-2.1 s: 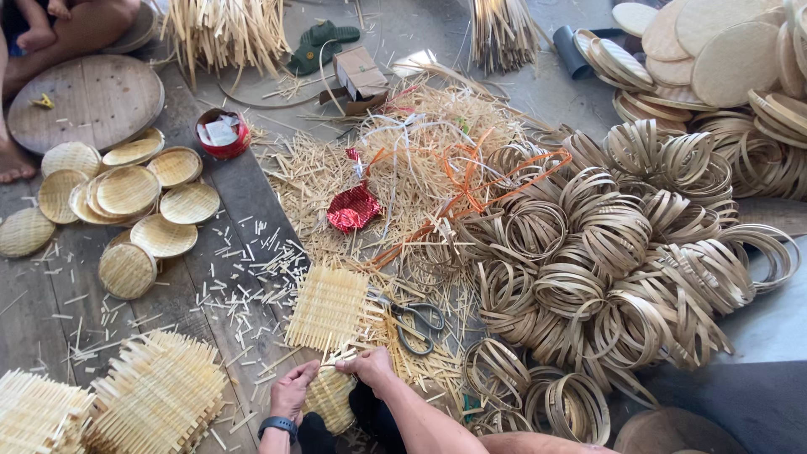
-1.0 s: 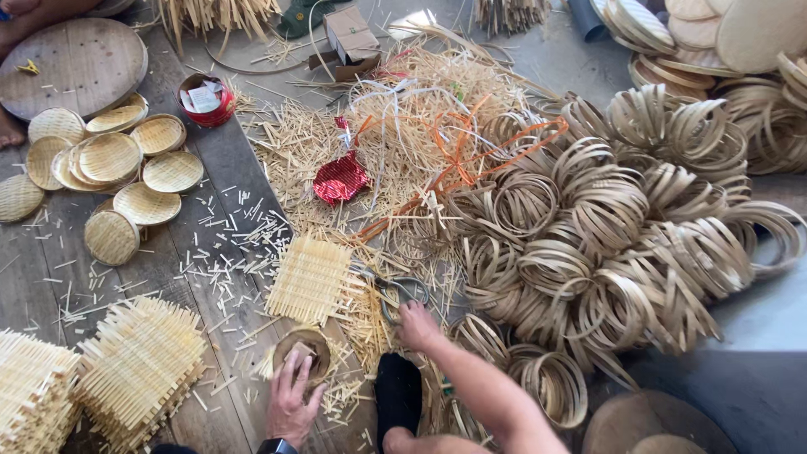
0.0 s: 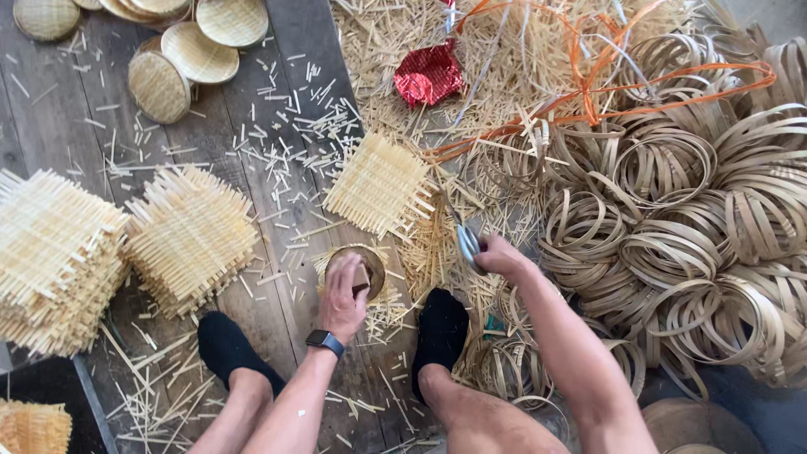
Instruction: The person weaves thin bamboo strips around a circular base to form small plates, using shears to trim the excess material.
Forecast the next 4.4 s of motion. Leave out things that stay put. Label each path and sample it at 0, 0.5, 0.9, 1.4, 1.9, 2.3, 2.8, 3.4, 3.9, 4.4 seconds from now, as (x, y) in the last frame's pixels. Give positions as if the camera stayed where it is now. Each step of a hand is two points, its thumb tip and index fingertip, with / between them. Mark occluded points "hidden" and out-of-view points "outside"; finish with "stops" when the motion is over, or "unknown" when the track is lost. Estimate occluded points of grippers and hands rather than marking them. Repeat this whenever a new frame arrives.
metal shears: (465, 237) (420, 272) (418, 263) (400, 270) (396, 271) (385, 260) (391, 253) (399, 253) (406, 252) (420, 256)
square woven bamboo mat: (377, 185) (377, 185) (377, 185) (361, 184) (182, 214) stops
left hand: (366, 290)/(357, 255) (379, 276)/(347, 264) (377, 271)/(353, 271) (327, 204)/(318, 204) (237, 290)/(236, 278) (369, 293)/(349, 265) (366, 287)/(354, 255) (355, 290)/(361, 255) (363, 284)/(352, 254) (357, 288)/(366, 258)
right hand: (474, 263)/(470, 257) (444, 298)/(461, 272) (456, 279)/(459, 268) (441, 292)/(452, 279) (435, 292)/(451, 274) (420, 284)/(438, 260) (424, 276)/(442, 251) (439, 265)/(442, 254) (441, 261)/(449, 254) (450, 267)/(454, 254)

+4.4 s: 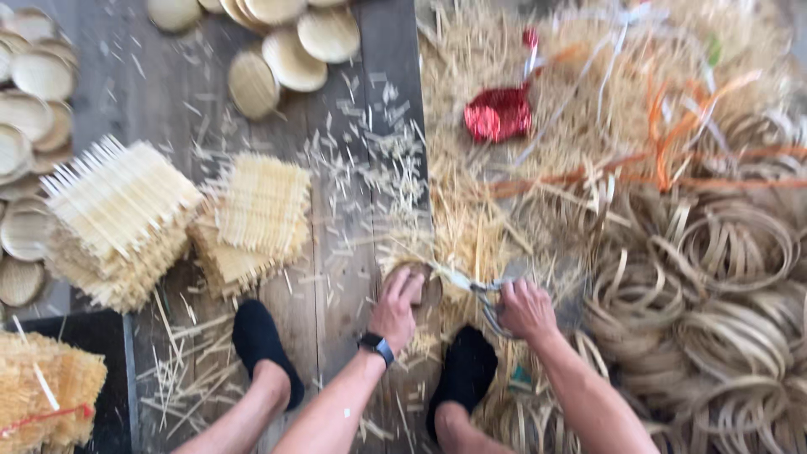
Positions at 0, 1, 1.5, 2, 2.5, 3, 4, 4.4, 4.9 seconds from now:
metal shears: (480, 289) (476, 286) (469, 282) (468, 283) (482, 276) (499, 261) (504, 271) stops
round wooden mold with block handle: (414, 286) (404, 284) (405, 286) (406, 290) (408, 290) (409, 295) (415, 295) (416, 300) (427, 309)
small round woven bamboo plate: (412, 284) (404, 284) (405, 286) (406, 290) (408, 290) (409, 296) (415, 302) (416, 303) (420, 292)
left hand: (404, 302)/(419, 274) (419, 301)/(414, 269) (415, 302)/(409, 270) (413, 307)/(420, 277) (411, 310)/(427, 287) (412, 303)/(411, 272) (393, 284)/(396, 282) (397, 316)/(402, 314) (408, 287)/(410, 276)
right hand: (501, 300)/(507, 287) (489, 297)/(504, 288) (485, 303)/(497, 281) (480, 303)/(498, 278) (492, 294)/(513, 279) (500, 286)/(524, 277) (442, 298)/(440, 302) (436, 311)/(439, 317) (416, 313)/(428, 313)

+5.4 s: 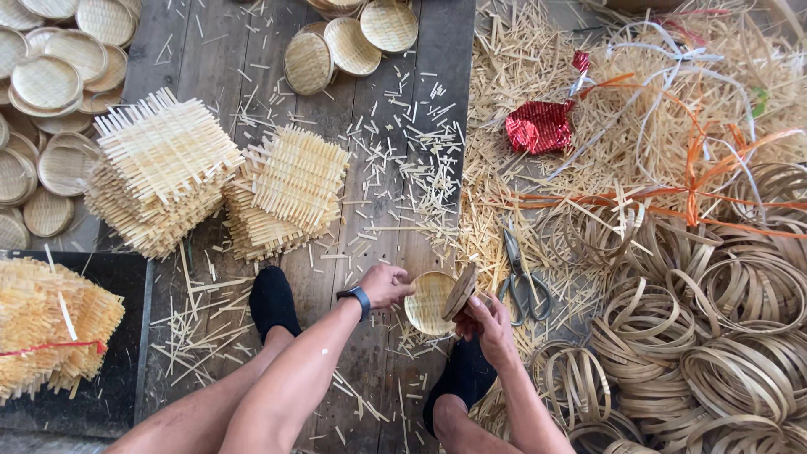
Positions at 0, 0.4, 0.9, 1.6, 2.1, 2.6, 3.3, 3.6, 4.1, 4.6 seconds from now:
round wooden mold with block handle: (460, 291) (471, 291) (451, 288) (421, 277) (420, 270) hidden hidden hidden hidden hidden
small round woven bamboo plate: (431, 303) (431, 302) outside hidden hidden hidden hidden hidden hidden hidden
square woven bamboo mat: (300, 178) (300, 178) (300, 178) (301, 180) (334, 221) (427, 270) stops
thin bamboo ring: hidden hidden hidden hidden hidden hidden hidden hidden (622, 281) (551, 311)
left hand: (410, 282)/(409, 282) (415, 278)/(413, 272) (414, 260)/(428, 247) (294, 209)/(282, 216) (298, 241)/(286, 239) (397, 276)/(377, 251) (392, 270)/(384, 258) (390, 269)/(382, 254) (402, 253)/(389, 238) (520, 269)/(528, 264)
right hand: (475, 299)/(462, 302) (489, 300)/(474, 304) (473, 303)/(458, 291) (433, 298)/(429, 309) (454, 286)/(451, 286) (454, 281)/(458, 273) (450, 274)/(457, 270) (464, 271)/(478, 262) (644, 308)/(641, 304) (600, 344)/(587, 339)

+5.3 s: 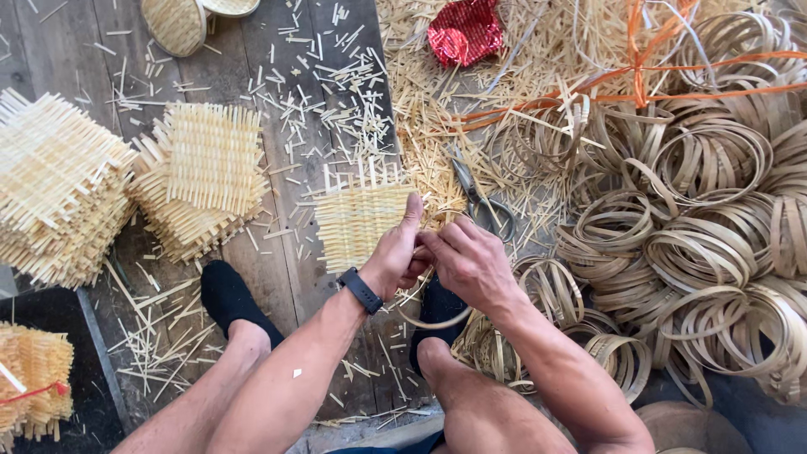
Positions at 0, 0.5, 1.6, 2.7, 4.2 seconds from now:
thin bamboo ring: (435, 288) (414, 267) (407, 264) (379, 230) (378, 226)
left hand: (407, 196)/(411, 251) (381, 208)/(396, 235) (376, 221)/(377, 244) (346, 230)/(342, 223) (346, 222)/(338, 217)
right hand: (440, 251)/(425, 234) (424, 240)/(424, 228) (437, 221)/(443, 254) (408, 224)/(415, 222) (406, 217)/(411, 211)

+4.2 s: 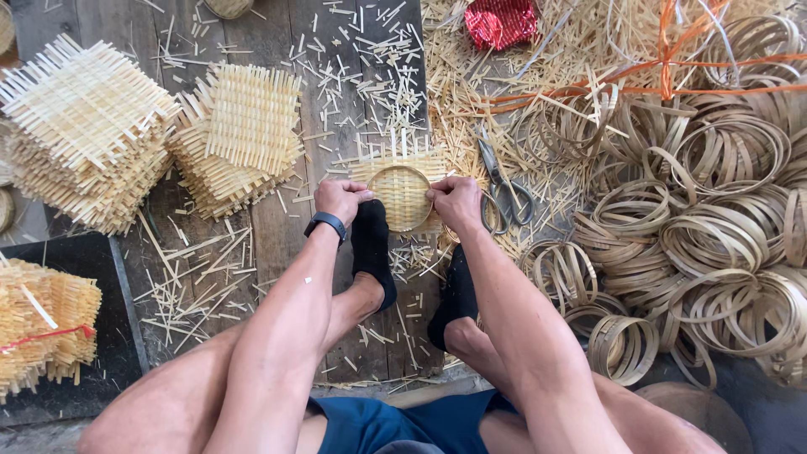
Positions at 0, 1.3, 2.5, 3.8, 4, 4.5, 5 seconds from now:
metal shears: (499, 185) (499, 185) (496, 189) (469, 231) (473, 213) (457, 201) (454, 197)
round wooden mold with block handle: hidden hidden (390, 206) (405, 187) (402, 184) (403, 191) (400, 191)
square woven bamboo mat: (400, 190) (397, 179) (395, 207) (421, 174) (417, 172) (418, 177) (411, 177)
left hand: (368, 192)/(361, 187) (403, 159)/(401, 153) (386, 252)/(410, 236) (392, 200)/(411, 176) (410, 209)/(406, 179) (402, 202)/(397, 169) (394, 208)/(405, 175)
right hand: (429, 190)/(434, 185) (418, 200)/(416, 204) (492, 230)/(506, 225) (471, 261)/(473, 245) (475, 235)/(494, 227) (484, 210)/(493, 204) (471, 207)/(485, 194)

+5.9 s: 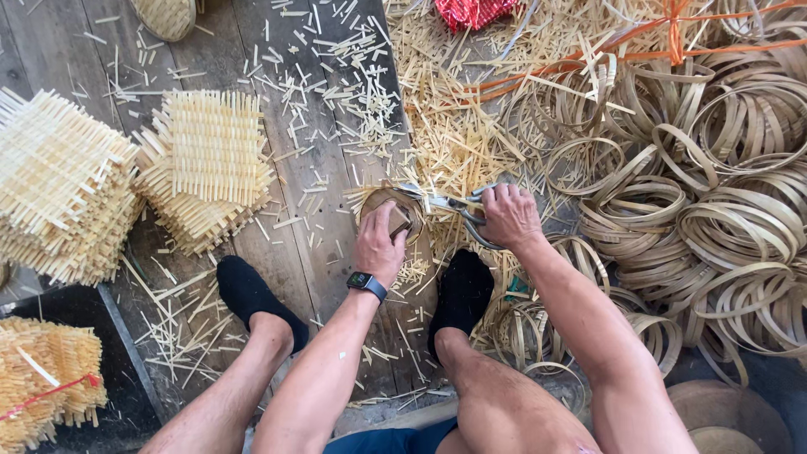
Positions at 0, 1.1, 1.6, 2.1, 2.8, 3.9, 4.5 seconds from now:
metal shears: (456, 204) (455, 203) (456, 207) (471, 198) (474, 198) (482, 185) (482, 185)
round wooden mold with block handle: (392, 216) (390, 217) (389, 221) (390, 218) (390, 222) (392, 232) (404, 240)
square woven bamboo mat: (391, 213) (390, 215) (389, 220) (390, 218) (390, 222) (392, 237) (395, 231)
thin bamboo ring: (391, 214) (390, 216) (389, 220) (390, 218) (390, 222) (392, 237) (395, 231)
left hand: (403, 232)/(391, 203) (392, 236)/(396, 203) (397, 237)/(383, 201) (404, 241)/(400, 210) (387, 240)/(407, 225) (369, 246)/(375, 243) (386, 234)/(382, 226)
right hand: (476, 213)/(495, 193) (483, 210)/(493, 201) (491, 213)/(496, 200) (485, 212)/(506, 202) (490, 208)/(505, 208) (422, 238)/(423, 240) (399, 258)/(420, 241)

